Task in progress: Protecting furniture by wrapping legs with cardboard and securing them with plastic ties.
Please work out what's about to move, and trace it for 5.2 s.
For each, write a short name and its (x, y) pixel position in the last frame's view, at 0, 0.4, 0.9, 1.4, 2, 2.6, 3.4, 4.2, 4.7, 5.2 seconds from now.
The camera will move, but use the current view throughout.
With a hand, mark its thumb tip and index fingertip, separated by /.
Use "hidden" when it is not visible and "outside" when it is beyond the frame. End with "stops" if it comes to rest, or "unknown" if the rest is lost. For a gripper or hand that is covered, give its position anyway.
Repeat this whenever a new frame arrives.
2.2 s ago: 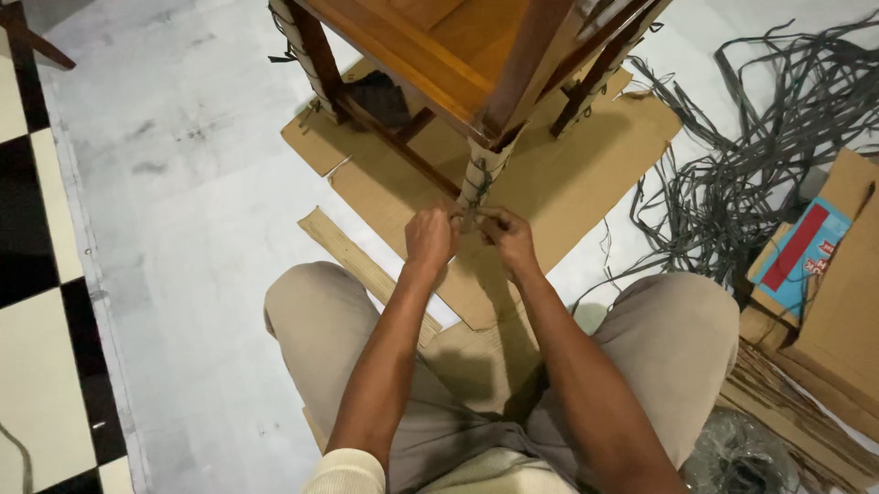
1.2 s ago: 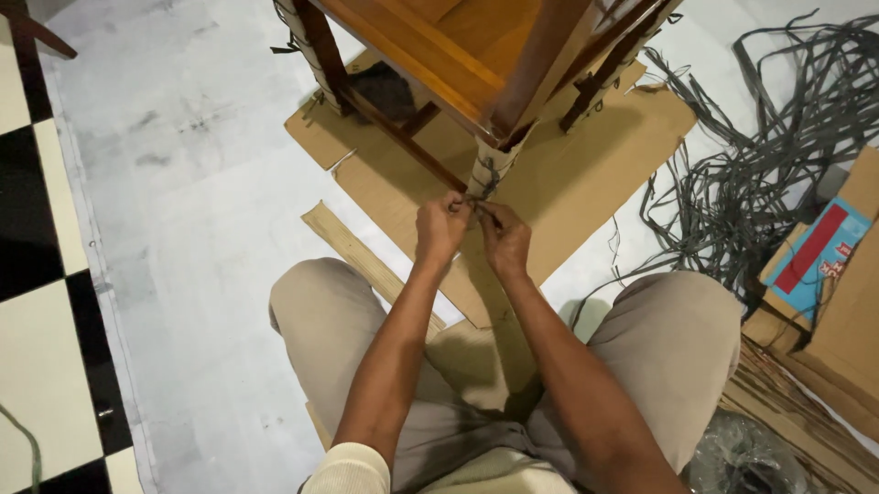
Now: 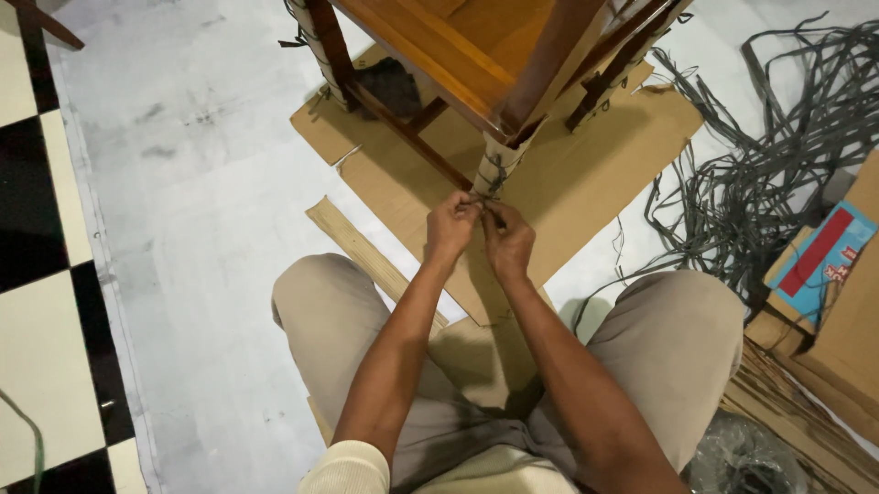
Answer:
wooden chair: (477, 49) (477, 49) (477, 49) (477, 49) (477, 49) (477, 49) (477, 49) (477, 49) (477, 49) (480, 30)
black plastic tie: (482, 202) (482, 201) (484, 203) (482, 206) (481, 210) (481, 215) (485, 218) (485, 213) (506, 193) (506, 193)
left hand: (477, 206)/(479, 205) (475, 204)/(476, 200) (476, 205)/(477, 203) (472, 204)/(472, 201) (468, 205)/(470, 198) (482, 212)/(479, 207) (479, 206)/(475, 205) (477, 209)/(468, 199) (433, 104)/(429, 95) (401, 13)/(395, 22)
right hand: (486, 212)/(489, 201) (488, 209)/(490, 205) (487, 212)/(488, 207) (489, 218)/(489, 213) (486, 222)/(487, 221) (484, 224)/(484, 224) (483, 228)/(482, 228) (518, 202)/(518, 198) (513, 121)/(600, 58) (491, 109)/(545, 65)

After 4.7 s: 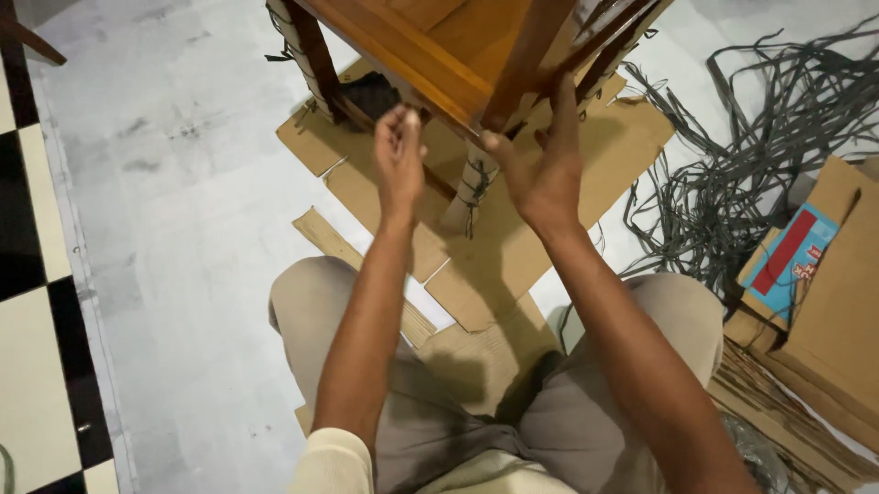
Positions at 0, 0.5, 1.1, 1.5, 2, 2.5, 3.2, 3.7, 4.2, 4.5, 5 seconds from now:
wooden chair: (460, 49) (459, 49) (460, 45) (430, 46) (396, 51) (355, 86) stops
black plastic tie: hidden hidden hidden hidden hidden (643, 128) (643, 128) (621, 100) (640, 111) (663, 144) (629, 249)
left hand: (416, 119)/(412, 111) (383, 34)/(377, 42) (390, 28)/(392, 29) (391, 56)/(405, 55) (373, 111)/(375, 101) (539, 260)/(536, 253) (567, 246)/(546, 207) (569, 249)/(545, 212) (575, 240)/(549, 207) (577, 232)/(555, 198) (556, 276)/(549, 265)
right hand: (493, 134)/(571, 74) (471, 123)/(520, 81) (501, 103)/(529, 64) (518, 126)/(552, 52) (523, 142)/(564, 86) (588, 190)/(594, 178) (600, 197)/(616, 182) (594, 140)/(615, 121) (624, 177)/(626, 170) (645, 213)/(644, 217) (612, 280)/(603, 287)

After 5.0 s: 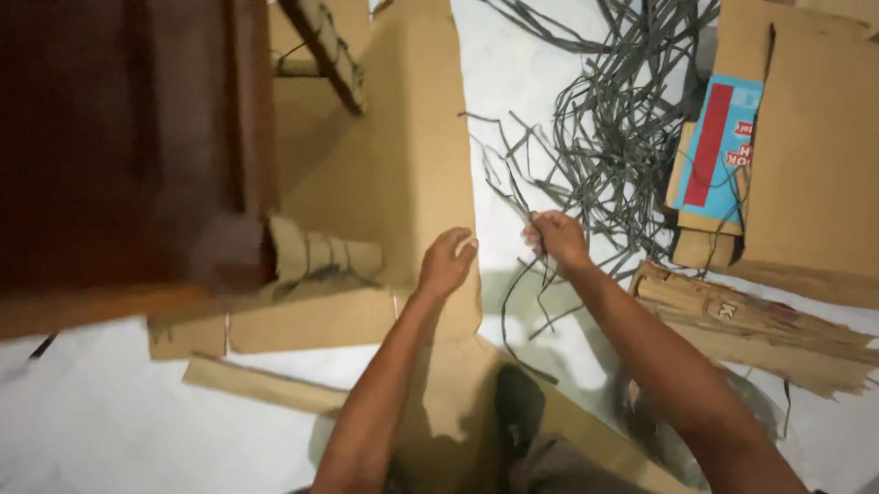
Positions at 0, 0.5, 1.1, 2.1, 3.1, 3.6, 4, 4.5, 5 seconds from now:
black plastic tie: (519, 203) (537, 253) (582, 266) (378, 269) (305, 304) (305, 296) (334, 295) (332, 313) (326, 327)
left hand: (475, 244)/(466, 232) (475, 312)/(472, 299) (440, 350)/(437, 337) (308, 357)/(305, 341) (380, 297)/(366, 275) (360, 285)/(340, 275) (350, 283)/(347, 269) (356, 284)/(351, 273) (375, 288)/(374, 289)
right hand: (536, 214)/(532, 225) (546, 234)/(542, 228) (605, 213)/(606, 217) (435, 213)/(439, 214) (394, 239)/(395, 237) (398, 243)/(398, 240) (407, 245)/(407, 242) (399, 261)/(401, 258) (377, 298)/(379, 295)

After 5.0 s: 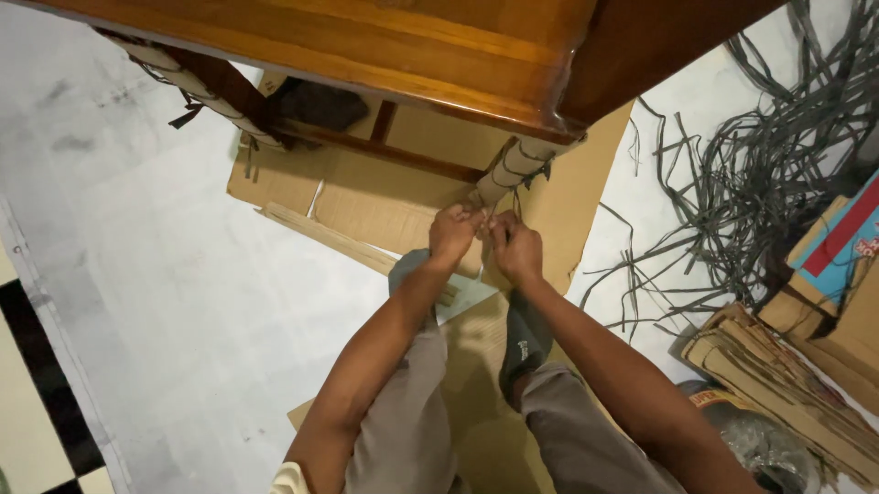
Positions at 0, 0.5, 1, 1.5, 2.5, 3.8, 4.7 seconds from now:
left hand: (483, 216)/(476, 218) (488, 215)/(490, 216) (491, 225)/(489, 224) (487, 221)/(482, 215) (465, 202)/(476, 204) (485, 214)/(481, 210) (468, 208)/(468, 212)
right hand: (497, 222)/(495, 221) (489, 235)/(488, 235) (496, 211)/(504, 211) (495, 217)/(499, 216) (494, 215)/(494, 207) (500, 220)/(497, 208) (518, 190)/(527, 191)

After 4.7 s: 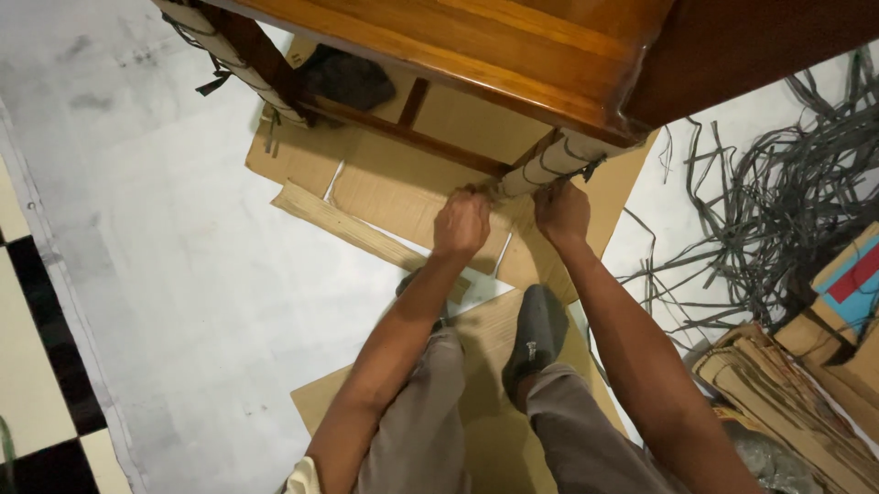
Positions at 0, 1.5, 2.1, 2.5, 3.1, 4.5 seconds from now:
left hand: (486, 205)/(484, 208) (498, 198)/(487, 205) (502, 200)/(493, 201) (503, 200)/(494, 201) (501, 204)/(496, 195) (500, 201)/(492, 191)
right hand: (538, 190)/(547, 192) (516, 204)/(515, 197) stops

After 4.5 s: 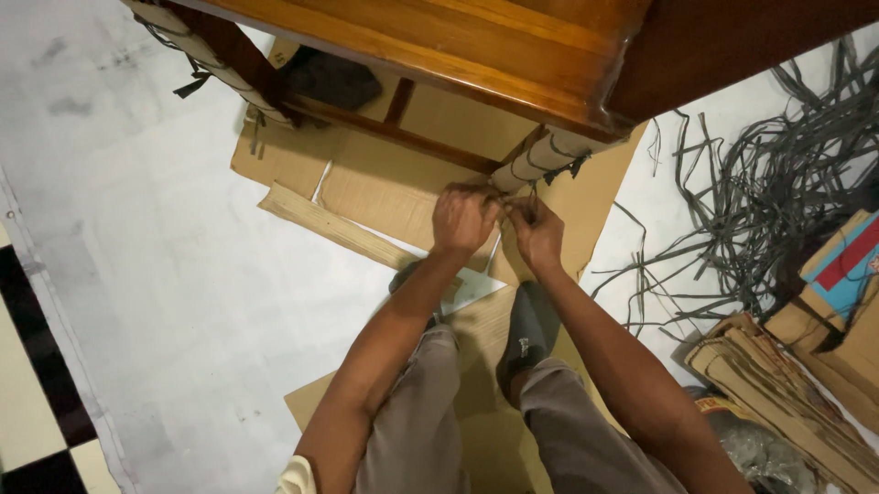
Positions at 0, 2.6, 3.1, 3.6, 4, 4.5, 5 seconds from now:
wooden chair: (446, 37) outside outside outside (464, 29) stops
black plastic tie: (504, 200) (518, 186) stops
folded cardboard strip: (356, 239) (356, 239) (356, 239) (356, 239) (356, 239) (442, 256) (473, 230)
right hand: (512, 209)/(512, 206) outside outside outside (561, 179)/(568, 168) (511, 256)/(513, 254) (556, 213)/(555, 185)

